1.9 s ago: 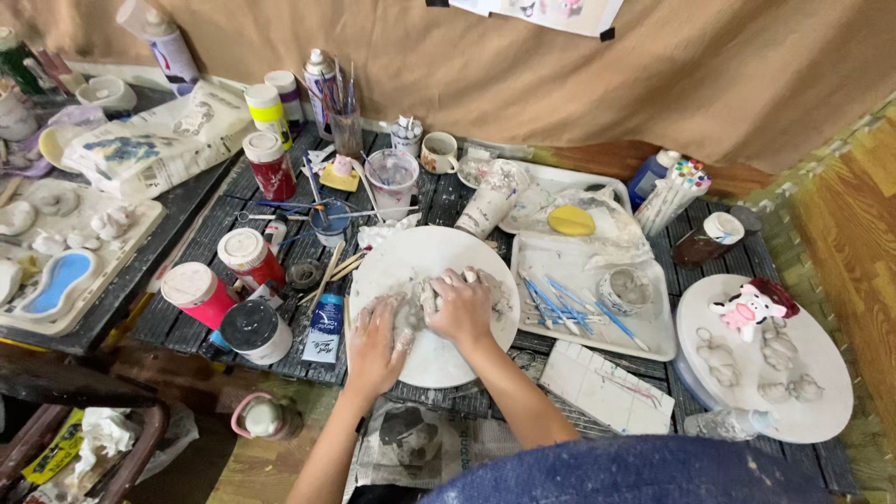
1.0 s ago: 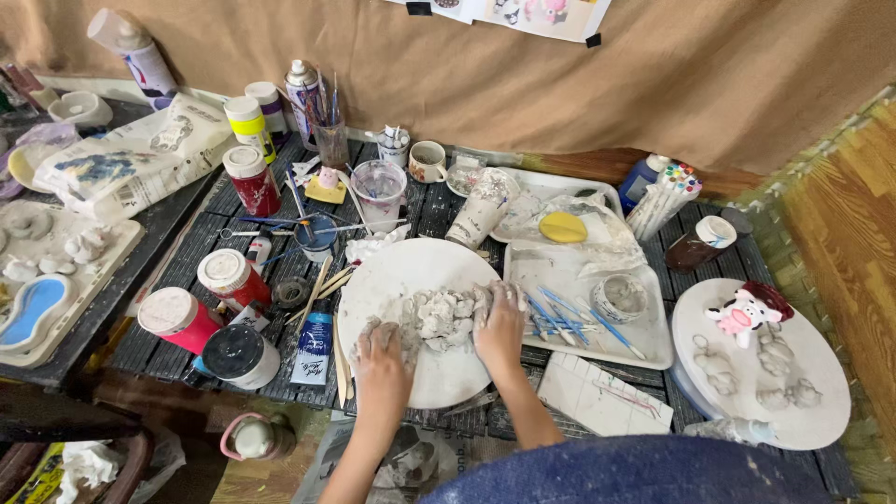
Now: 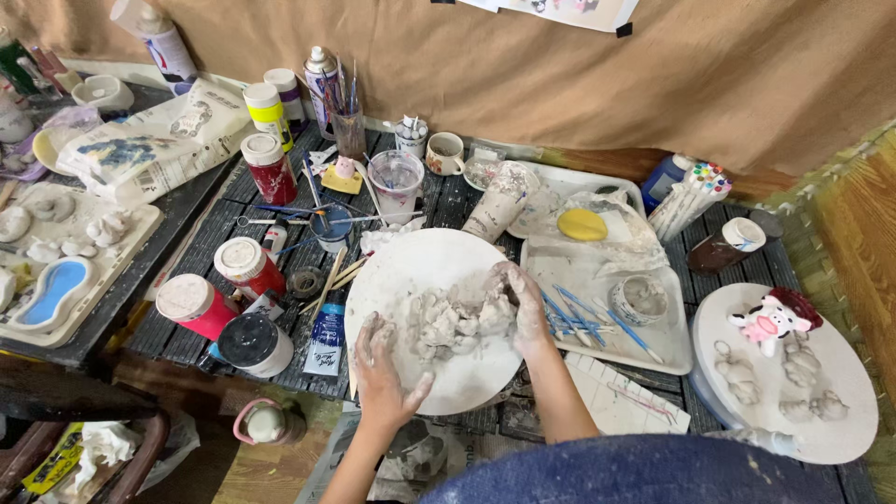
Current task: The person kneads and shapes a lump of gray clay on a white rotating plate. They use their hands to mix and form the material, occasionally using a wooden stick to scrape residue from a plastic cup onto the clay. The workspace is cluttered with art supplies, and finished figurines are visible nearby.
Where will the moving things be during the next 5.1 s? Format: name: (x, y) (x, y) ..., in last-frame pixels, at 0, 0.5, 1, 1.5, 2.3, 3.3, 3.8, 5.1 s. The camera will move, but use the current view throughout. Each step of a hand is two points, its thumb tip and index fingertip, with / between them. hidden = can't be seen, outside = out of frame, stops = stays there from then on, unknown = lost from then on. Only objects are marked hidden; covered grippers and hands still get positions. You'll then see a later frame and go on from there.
lump of gray clay: (451, 321) (420, 325) (427, 313) (429, 323) (426, 312) (432, 318) (459, 349) (444, 339)
left hand: (432, 373)/(391, 333) (445, 361)/(398, 304) (444, 337)/(427, 294) (446, 354)/(418, 302) (433, 332)/(408, 299) (385, 314)/(385, 272) (466, 375)/(457, 321) (462, 354)/(457, 337)
right hand: (513, 270)/(496, 271) (421, 324)/(414, 292) (425, 307)/(432, 287) (440, 312)/(440, 287) (434, 306)/(429, 289) (513, 323)/(503, 273) (578, 322)/(509, 282) (440, 378)/(442, 352)

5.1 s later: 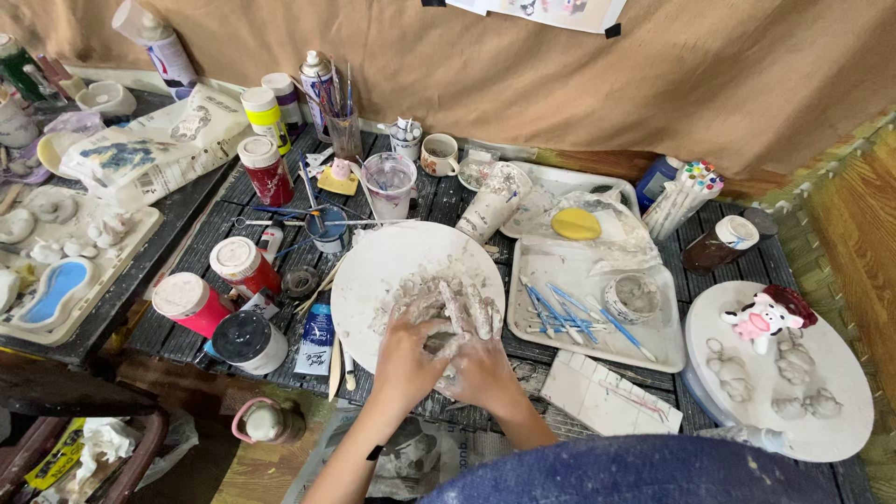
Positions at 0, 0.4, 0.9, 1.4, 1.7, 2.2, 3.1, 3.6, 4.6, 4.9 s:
lump of gray clay: (441, 333) (434, 329) (432, 318) (438, 306) (431, 311) (442, 314) (440, 312) (437, 309) (427, 319) (419, 317)
left hand: (457, 347)/(452, 331) (422, 314)/(421, 302) (431, 346)/(406, 293) (430, 331)/(417, 299) (439, 338)/(405, 277) (441, 335)/(439, 294) (433, 315)/(436, 289) (440, 313)/(438, 286) (426, 351)/(400, 292) (421, 347)/(403, 301)
right hand: (437, 372)/(439, 347) (432, 363)/(424, 342) (458, 323)/(452, 290) (458, 306)/(459, 296) (462, 308)/(449, 297) (457, 315)/(456, 290) (456, 311)/(454, 293) (448, 318)/(447, 292) (458, 316)/(462, 291) (430, 333)/(443, 292)

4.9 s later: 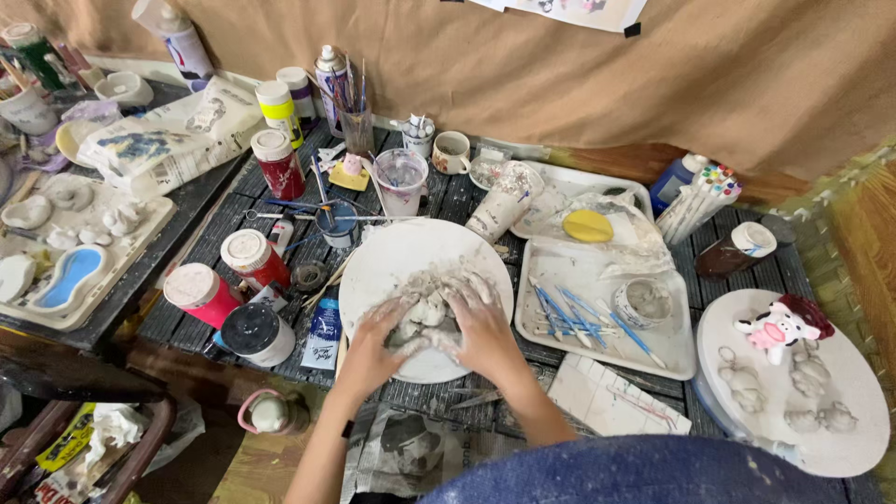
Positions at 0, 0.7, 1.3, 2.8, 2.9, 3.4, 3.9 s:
lump of gray clay: (424, 315) (426, 315) (429, 322) (437, 300) (450, 300) (467, 297) (468, 301)
left hand: (425, 345)/(409, 299) (423, 317)/(415, 295) (416, 308)/(413, 292) (407, 308)/(401, 276) (441, 305)/(433, 272) (488, 303)/(482, 273) (465, 301)/(456, 284)
right hand: (435, 331)/(449, 290) (440, 322)/(439, 298) (435, 321)/(434, 285) (480, 315)/(469, 287) (489, 320)/(478, 294) (564, 291)/(545, 292) (482, 291)/(476, 280)

